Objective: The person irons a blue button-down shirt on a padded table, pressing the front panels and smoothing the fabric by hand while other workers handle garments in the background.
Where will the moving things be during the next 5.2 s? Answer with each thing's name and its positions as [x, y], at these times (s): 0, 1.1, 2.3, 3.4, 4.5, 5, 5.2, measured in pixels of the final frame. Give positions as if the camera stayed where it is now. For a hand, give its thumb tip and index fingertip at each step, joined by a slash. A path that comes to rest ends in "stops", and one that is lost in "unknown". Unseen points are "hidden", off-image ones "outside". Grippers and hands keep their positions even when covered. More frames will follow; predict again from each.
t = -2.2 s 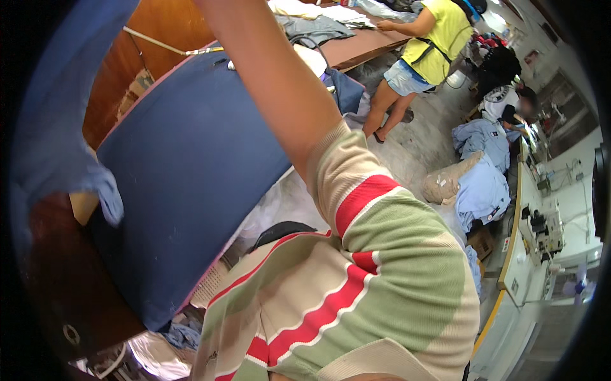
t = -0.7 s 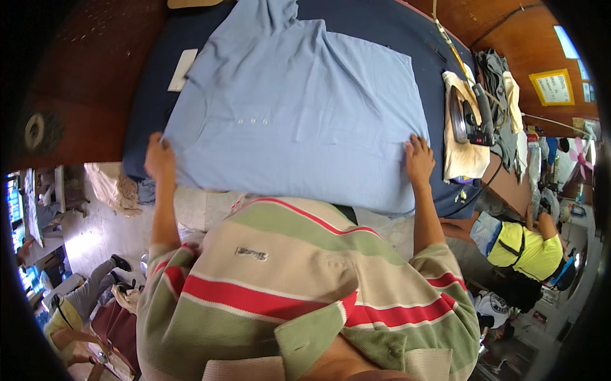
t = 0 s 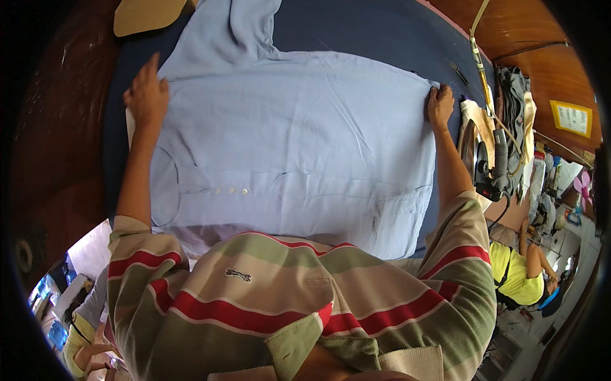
light blue button shirt: [291, 148] [285, 148] [294, 141] [282, 140] [282, 140] [271, 144] [261, 147]
steam iron: [485, 162] [485, 162] [485, 162] [487, 143] [325, 121] [171, 102] [170, 114]
left hand: [169, 75]/[166, 53] [168, 58]/[161, 58] [245, 72]/[252, 48] outside [139, 179]/[126, 167] [139, 169]/[129, 167] [134, 180]/[120, 172]
right hand: [434, 85]/[440, 84] [416, 89]/[422, 73] [404, 82]/[416, 65] [492, 130]/[511, 120] [312, 103]/[324, 67] [132, 90]/[161, 61] [135, 103]/[158, 72]

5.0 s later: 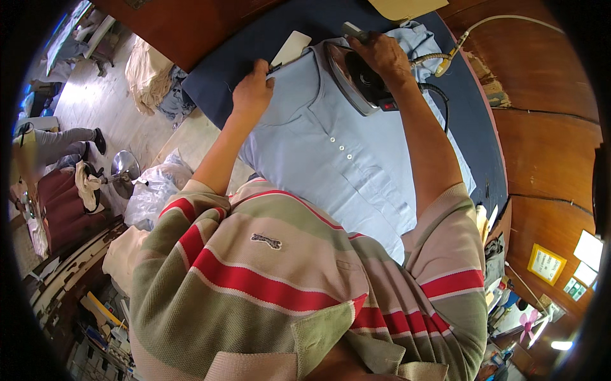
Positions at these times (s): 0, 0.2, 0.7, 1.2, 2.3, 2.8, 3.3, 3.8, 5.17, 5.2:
light blue button shirt: [355, 152] [354, 149] [354, 148] [354, 148] [354, 148] [349, 150] [347, 158] [348, 152] [342, 156] [342, 156]
steam iron: [361, 76] [354, 80] [346, 76] [346, 73] [299, 100] [280, 131] [252, 144] [266, 133] [266, 120] [266, 119]
white hang tag: [291, 49] [291, 49] [292, 43] [292, 44] [258, 37] stops
left hand: [268, 81]/[263, 71] [258, 84]/[252, 66] [278, 61]/[272, 49] [275, 49]/[275, 43] [233, 110]/[226, 111] [225, 126]/[221, 126] [218, 127]/[224, 135] [234, 107]/[230, 109] [228, 97]/[224, 101] [228, 97]/[224, 101]
right hand: [348, 41]/[368, 46] [343, 50]/[361, 50] [336, 44]/[353, 42] [330, 39]/[349, 38] [287, 89]/[297, 66] [275, 111]/[290, 86] [236, 109]/[257, 87] [253, 95]/[275, 76] [251, 102]/[267, 76] [251, 102]/[267, 77]

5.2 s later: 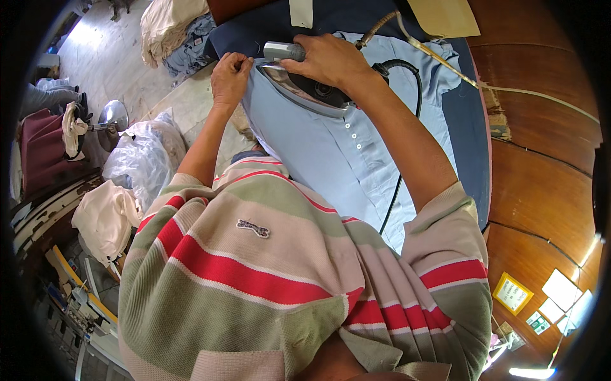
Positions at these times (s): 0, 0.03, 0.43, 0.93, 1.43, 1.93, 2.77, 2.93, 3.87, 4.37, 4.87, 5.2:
light blue button shirt: [358, 143] [358, 143] [357, 145] [358, 147] [383, 148] [383, 148] [383, 148] [383, 148] [364, 150] [363, 146] [342, 148] [342, 148]
steam iron: [307, 84] [307, 84] [310, 84] [364, 84] [398, 110] [387, 71] [395, 66] [400, 98] [414, 137] [440, 151] [440, 149] [427, 207]
left hand: [251, 59]/[246, 62] [251, 59]/[245, 62] [250, 59]/[244, 63] [250, 58]/[243, 58] [295, 72]/[297, 63] [428, 274]/[453, 267] [428, 174]/[418, 179] [393, 45]/[390, 38] [377, 31]/[374, 23] [430, 93]/[431, 90] [426, 83]/[430, 79] [423, 79]/[425, 75]
right hand: [283, 67]/[302, 48] [283, 67]/[302, 48] [288, 58]/[307, 42] [356, 49]/[375, 41] [395, 78]/[409, 81] [383, 44]/[392, 43] [396, 36]/[406, 33] [405, 76]/[415, 69] [418, 124]/[427, 115] [450, 134]/[459, 131] [444, 136]/[449, 128] [430, 200]/[437, 189]

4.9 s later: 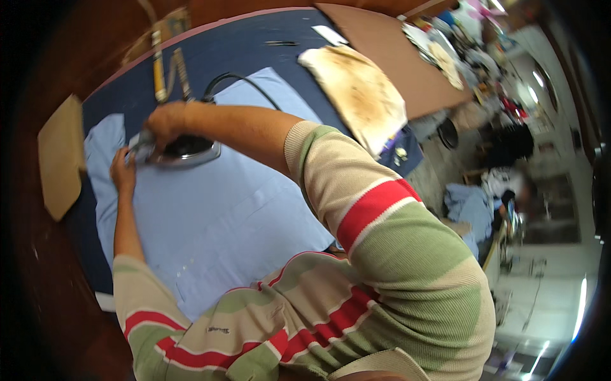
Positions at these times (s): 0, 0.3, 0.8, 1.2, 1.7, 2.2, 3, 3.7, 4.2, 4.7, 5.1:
steam iron: [181, 148] [256, 150] [237, 160] [220, 169] [225, 188] [179, 228] [204, 184] hidden hidden [326, 234] [279, 224]
left hand: [132, 153]/[128, 148] [131, 152]/[128, 147] [160, 170]/[157, 156] [127, 276]/[116, 255] outside [152, 271]/[140, 270] [154, 270]/[144, 267] [148, 287]/[128, 280] unknown
right hand: [161, 158]/[157, 139] [243, 152]/[233, 135] [262, 95]/[252, 88] [209, 157]/[201, 146] [215, 188]/[200, 182] [165, 239]/[151, 226] [195, 184]/[189, 166] unknown

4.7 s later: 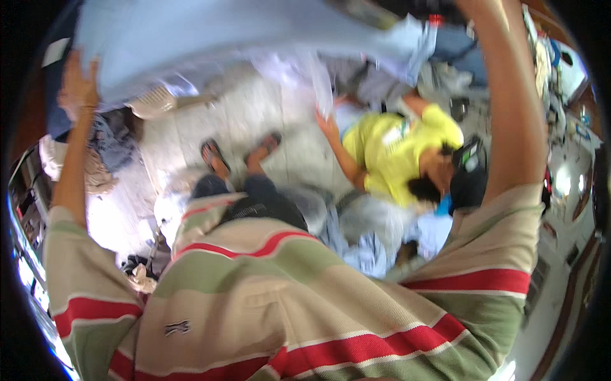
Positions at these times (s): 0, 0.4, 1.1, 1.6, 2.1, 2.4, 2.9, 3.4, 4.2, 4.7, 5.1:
light blue button shirt: [239, 29] [239, 29] [239, 29] outside outside outside outside outside outside outside outside
steam iron: [396, 8] outside hidden hidden hidden hidden hidden hidden outside hidden hidden
left hand: [97, 57]/[81, 46] [106, 76]/[84, 64] [90, 18]/[86, 20] [88, 17]/[82, 24] unknown

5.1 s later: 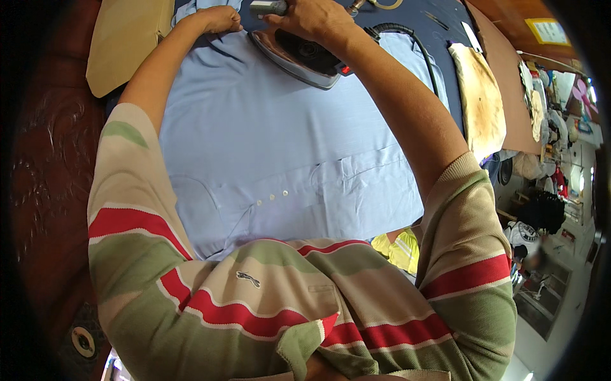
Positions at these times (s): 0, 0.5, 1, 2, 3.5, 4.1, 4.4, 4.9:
light blue button shirt: [291, 138] [301, 145] [352, 168] [352, 168] [363, 177] [330, 132] [327, 127] [327, 127]
steam iron: [301, 52] [310, 87] [428, 118] [490, 101] stops
left hand: [238, 30]/[225, 31] [239, 28]/[231, 28] [248, 57]/[253, 39] [246, 77]/[246, 52] [381, 227]/[392, 207] [274, 60]/[273, 39] [263, 49]/[258, 32] [245, 43]/[245, 30]
right hand: [272, 21]/[297, 19] [279, 70]/[300, 55] [414, 100]/[422, 81] [471, 158]/[482, 152] [438, 188]/[436, 177] [405, 68]/[420, 54] [410, 36]/[410, 31] [410, 36]/[413, 28]

